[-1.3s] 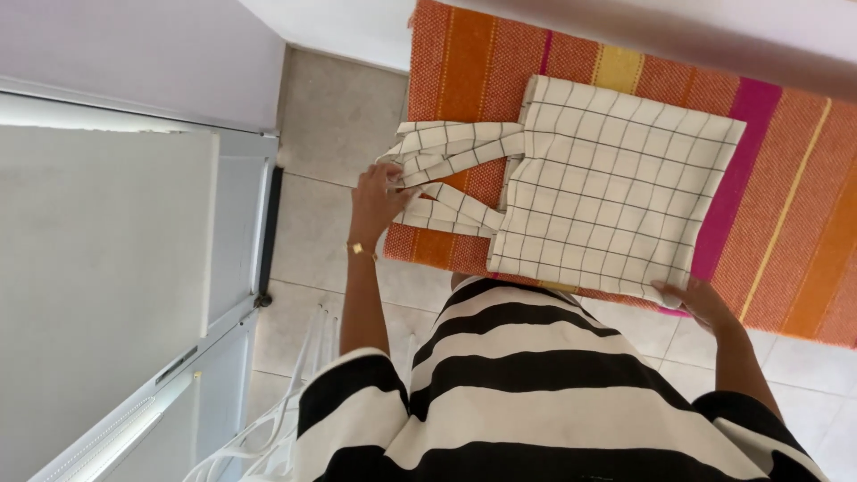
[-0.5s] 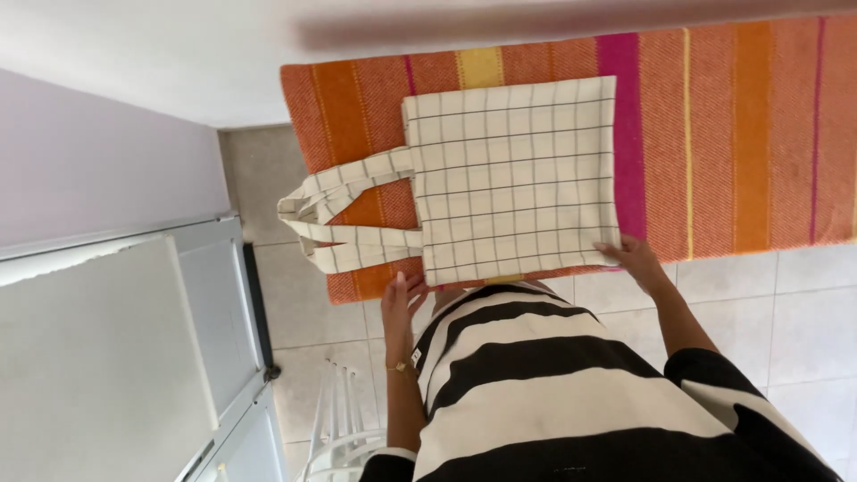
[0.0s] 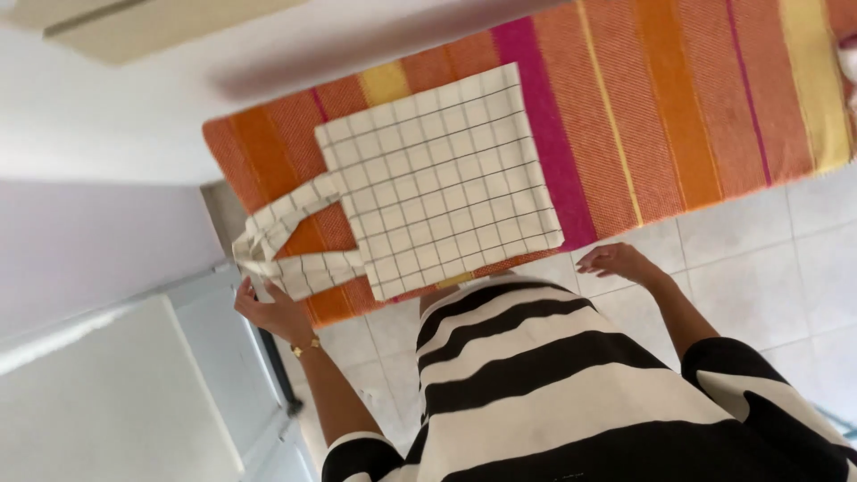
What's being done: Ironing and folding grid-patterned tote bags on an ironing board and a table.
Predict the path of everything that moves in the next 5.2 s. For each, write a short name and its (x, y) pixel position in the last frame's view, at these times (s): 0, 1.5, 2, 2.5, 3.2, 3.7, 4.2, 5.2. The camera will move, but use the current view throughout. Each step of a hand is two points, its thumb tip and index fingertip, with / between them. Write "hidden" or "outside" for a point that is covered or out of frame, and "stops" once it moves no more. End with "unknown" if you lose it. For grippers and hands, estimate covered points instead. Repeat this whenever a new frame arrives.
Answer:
orange striped ironing board cloth: (576, 127) (518, 146) (533, 149) (529, 124) (554, 126) stops
left hand: (265, 281)/(246, 278) (187, 100)/(175, 90) (218, 114)/(198, 121) (215, 141)/(229, 136) (324, 230)/(325, 201) (340, 293)/(346, 281) (359, 267)/(352, 268) (301, 257)/(308, 258)
right hand: (585, 264)/(580, 262) (323, 346)/(320, 336) (317, 354)/(313, 348) (341, 355)/(385, 329) (398, 297)/(403, 282) (530, 248)/(547, 243) (529, 204)/(539, 197) (528, 213)/(555, 206)

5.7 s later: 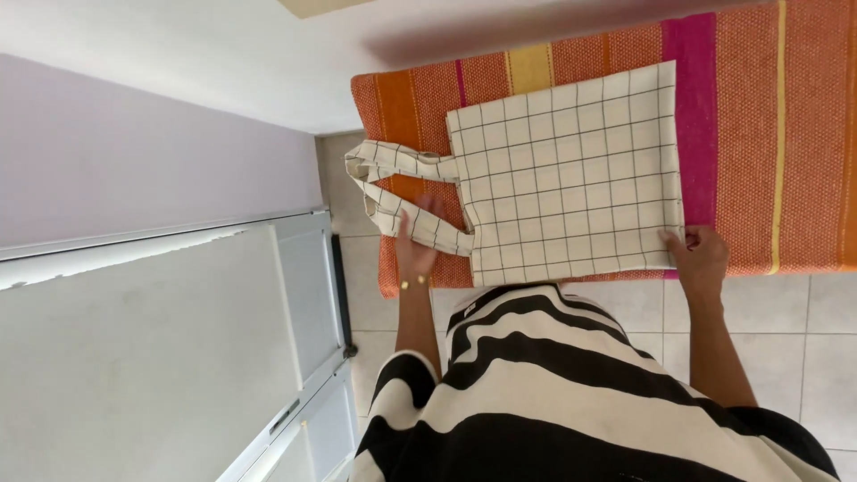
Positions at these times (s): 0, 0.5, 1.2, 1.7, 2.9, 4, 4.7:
left hand: (401, 212)/(415, 200) (327, 245)/(350, 223) (479, 257)/(473, 267) (554, 190)/(536, 160) outside outside outside
right hand: (663, 233)/(683, 239) (669, 239)/(690, 253) (671, 247)/(667, 246) (652, 256)/(644, 262) outside outside outside

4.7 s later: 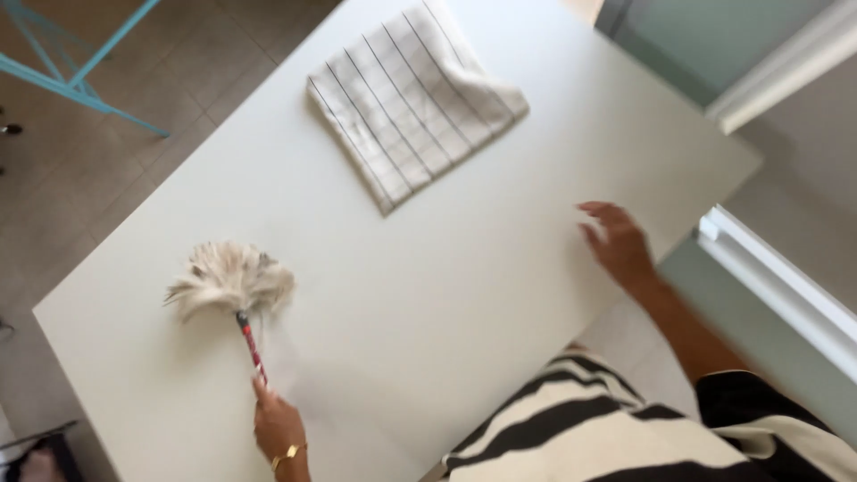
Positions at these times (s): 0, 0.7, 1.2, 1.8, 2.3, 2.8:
grid-patterned tote bag: (412, 107) (441, 123) (391, 145) (339, 134) (413, 192) (434, 204)
left hand: (275, 396)/(255, 380) (395, 212)/(401, 196) outside/(11, 274) (222, 331)/(208, 301) (424, 266)/(421, 238) (450, 250)/(424, 231)
right hand: (578, 227)/(576, 210) (524, 137)/(512, 140) unknown

